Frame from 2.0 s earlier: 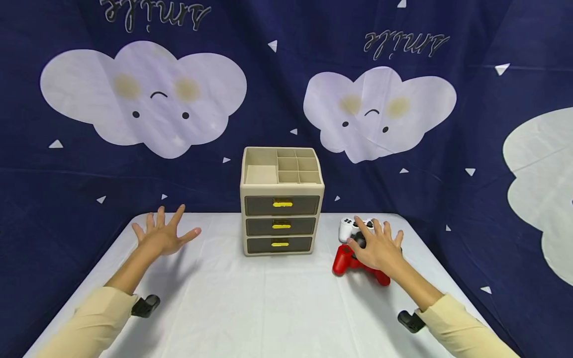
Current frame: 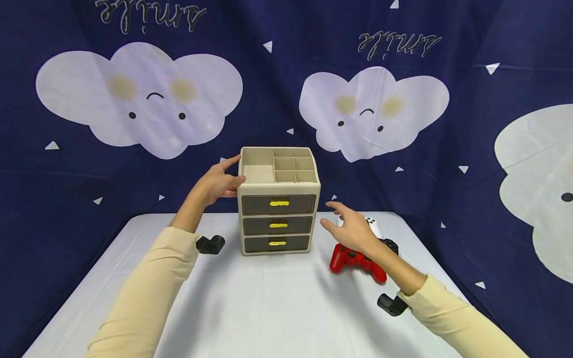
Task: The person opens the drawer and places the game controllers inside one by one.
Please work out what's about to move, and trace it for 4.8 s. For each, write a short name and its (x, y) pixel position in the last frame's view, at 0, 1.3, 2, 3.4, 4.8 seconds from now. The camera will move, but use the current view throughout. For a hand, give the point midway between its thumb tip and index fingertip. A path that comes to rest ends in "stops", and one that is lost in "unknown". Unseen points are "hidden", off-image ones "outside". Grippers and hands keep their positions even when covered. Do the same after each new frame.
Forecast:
translucent gray drawer with yellow handle: (278, 204) (278, 204) (279, 205) (280, 226) (283, 241)
right hand: (325, 212) (286, 206) (285, 205) (287, 228) (297, 245)

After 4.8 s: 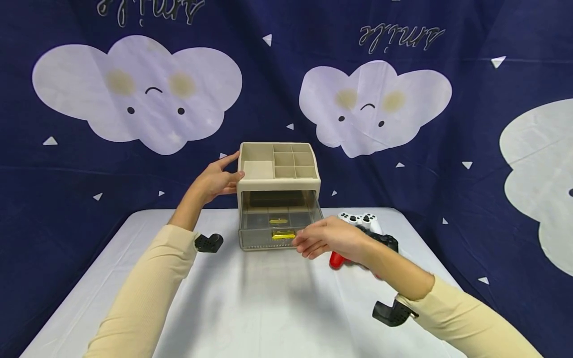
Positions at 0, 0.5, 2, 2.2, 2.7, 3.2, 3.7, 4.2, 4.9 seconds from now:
red game controller: (345, 259) (345, 259) (345, 259) (345, 259) (353, 251) (352, 252) (350, 253) (345, 253) (336, 230)
right hand: (297, 240) (319, 219) (365, 241) (365, 244) (363, 251) (364, 255) (362, 255) (363, 257) (366, 240)

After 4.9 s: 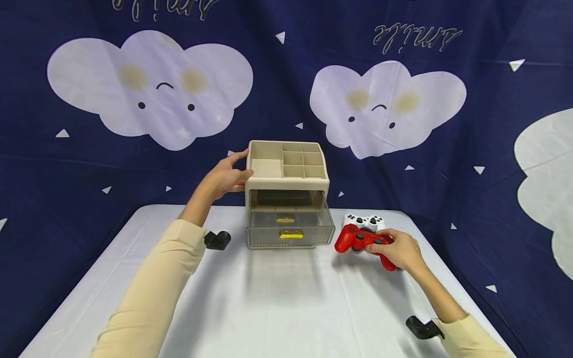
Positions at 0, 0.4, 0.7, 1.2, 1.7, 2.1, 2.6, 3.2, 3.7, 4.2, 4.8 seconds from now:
red game controller: (365, 240) (368, 220) (370, 206) (367, 182) (333, 177) (306, 185) (292, 198) (287, 207) stops
right hand: (373, 242) (376, 221) (378, 208) (374, 182) (340, 176) (312, 183) (298, 195) (293, 205) (291, 207) stops

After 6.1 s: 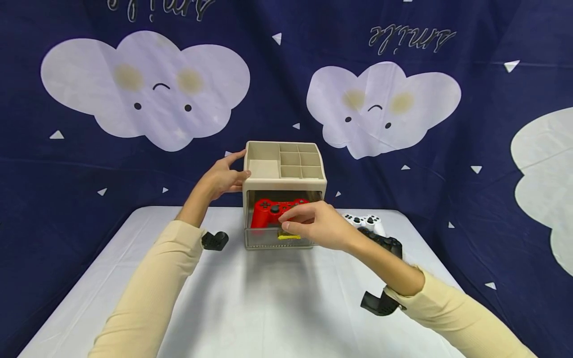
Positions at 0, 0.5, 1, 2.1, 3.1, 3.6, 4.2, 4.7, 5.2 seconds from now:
translucent gray drawer with yellow handle: (287, 237) (287, 237) (288, 237) (286, 228) (285, 208) (284, 200) stops
right hand: (282, 226) (292, 256) (294, 247) (290, 231) (288, 210) (287, 202) (286, 200) (288, 204) (289, 224)

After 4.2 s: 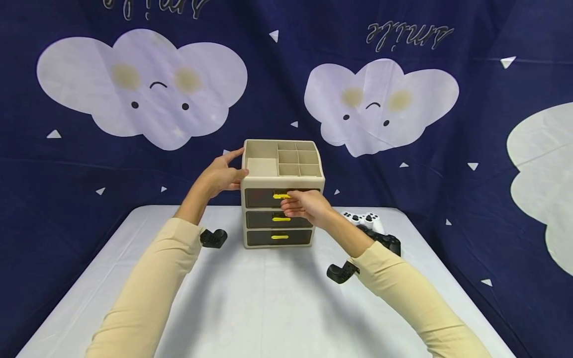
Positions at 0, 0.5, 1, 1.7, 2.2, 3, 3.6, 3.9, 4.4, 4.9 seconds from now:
translucent gray drawer with yellow handle: (280, 220) (280, 220) (280, 220) (281, 219) (280, 224) (281, 242) (281, 254) stops
right hand: (285, 198) (286, 202) (287, 222) (282, 222) (283, 227) (287, 248) (286, 260) (288, 263) (291, 266) (304, 247)

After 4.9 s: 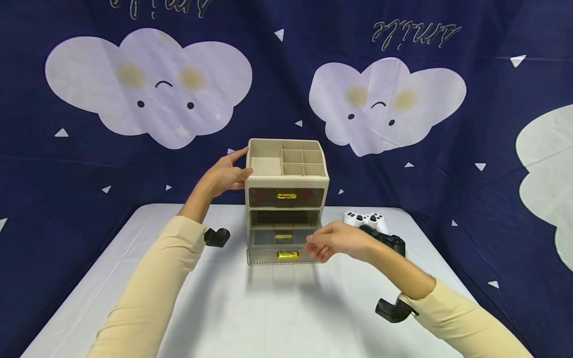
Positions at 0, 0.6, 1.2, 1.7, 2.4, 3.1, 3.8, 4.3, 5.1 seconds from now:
black game controller: (385, 242) (385, 242) (385, 242) (385, 242) (378, 241) (378, 241) (377, 243) (374, 240) (370, 211)
right hand: (308, 247) (337, 217) (369, 207) (384, 220) (388, 238) (386, 241) (386, 243) (385, 242) (381, 215)

